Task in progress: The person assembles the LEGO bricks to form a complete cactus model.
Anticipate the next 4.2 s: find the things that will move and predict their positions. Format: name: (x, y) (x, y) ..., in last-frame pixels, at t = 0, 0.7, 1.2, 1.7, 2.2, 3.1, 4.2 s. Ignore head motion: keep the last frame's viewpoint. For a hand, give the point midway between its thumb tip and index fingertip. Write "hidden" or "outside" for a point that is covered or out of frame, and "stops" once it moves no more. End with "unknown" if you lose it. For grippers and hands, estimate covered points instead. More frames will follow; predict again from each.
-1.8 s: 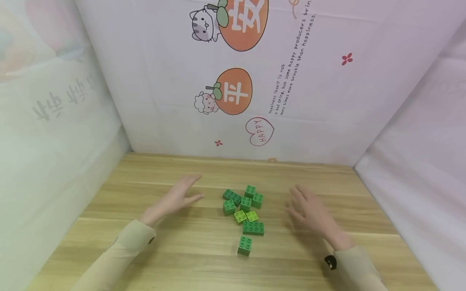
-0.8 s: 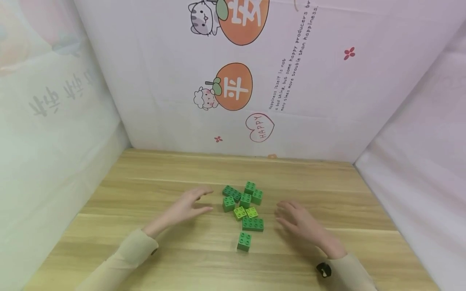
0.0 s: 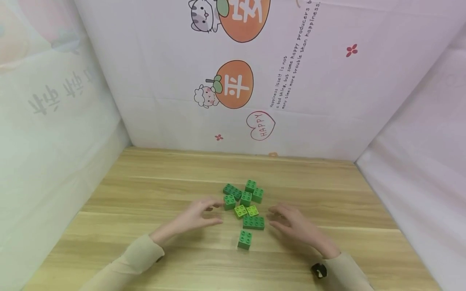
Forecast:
left hand: (228, 213) (238, 225) (243, 232) (247, 236) (247, 237) (244, 235) (242, 233)
right hand: (273, 217) (268, 220) (267, 221) (266, 222) (265, 223) (264, 223) (267, 223)

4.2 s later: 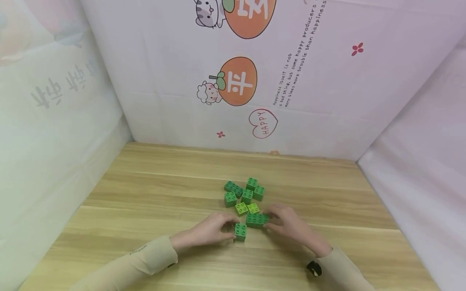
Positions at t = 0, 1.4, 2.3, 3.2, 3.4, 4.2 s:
long green brick: (257, 220) (255, 217) (247, 222) stops
right hand: (268, 221) (266, 218) (258, 222) (256, 223) stops

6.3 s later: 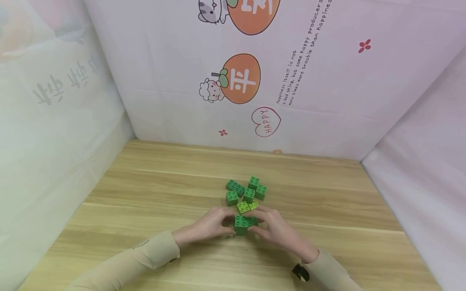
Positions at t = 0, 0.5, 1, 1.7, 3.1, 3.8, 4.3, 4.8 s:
right hand: (250, 223) (250, 223) (250, 223) (252, 218) (252, 205) (249, 206) stops

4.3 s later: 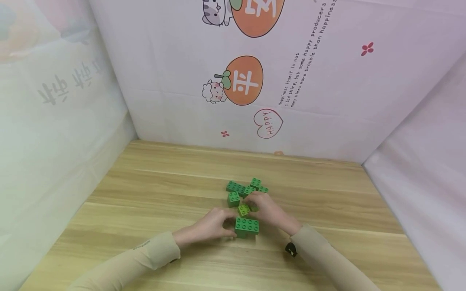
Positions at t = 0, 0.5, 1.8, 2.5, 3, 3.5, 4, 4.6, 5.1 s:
lime square brick: (244, 210) (244, 209) (247, 206) (245, 214) (243, 218) stops
right hand: (250, 210) (250, 210) (254, 207) (251, 215) (248, 220) stops

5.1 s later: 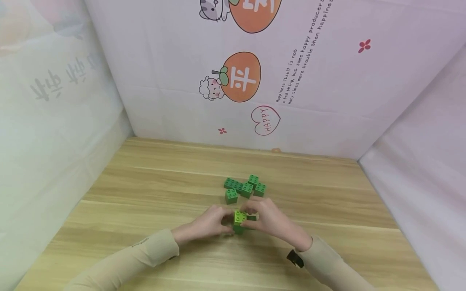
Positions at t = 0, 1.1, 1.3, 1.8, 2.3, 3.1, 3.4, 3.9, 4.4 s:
left hand: (241, 228) (241, 229) (241, 228) (241, 228) (241, 228) (241, 227) (240, 228) (236, 219) (230, 192)

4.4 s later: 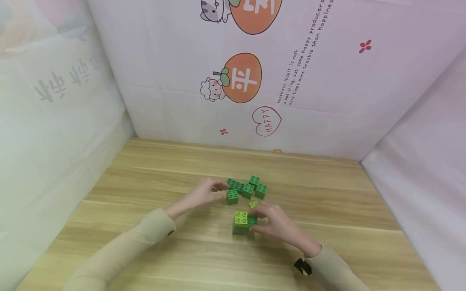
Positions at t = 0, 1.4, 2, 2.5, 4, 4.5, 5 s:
long dark green brick: (234, 186) (234, 186) (235, 185) (235, 185) (227, 182) (231, 193) (234, 201)
left hand: (231, 193) (235, 181) (235, 183) (234, 184) (225, 182) (228, 193) (231, 201)

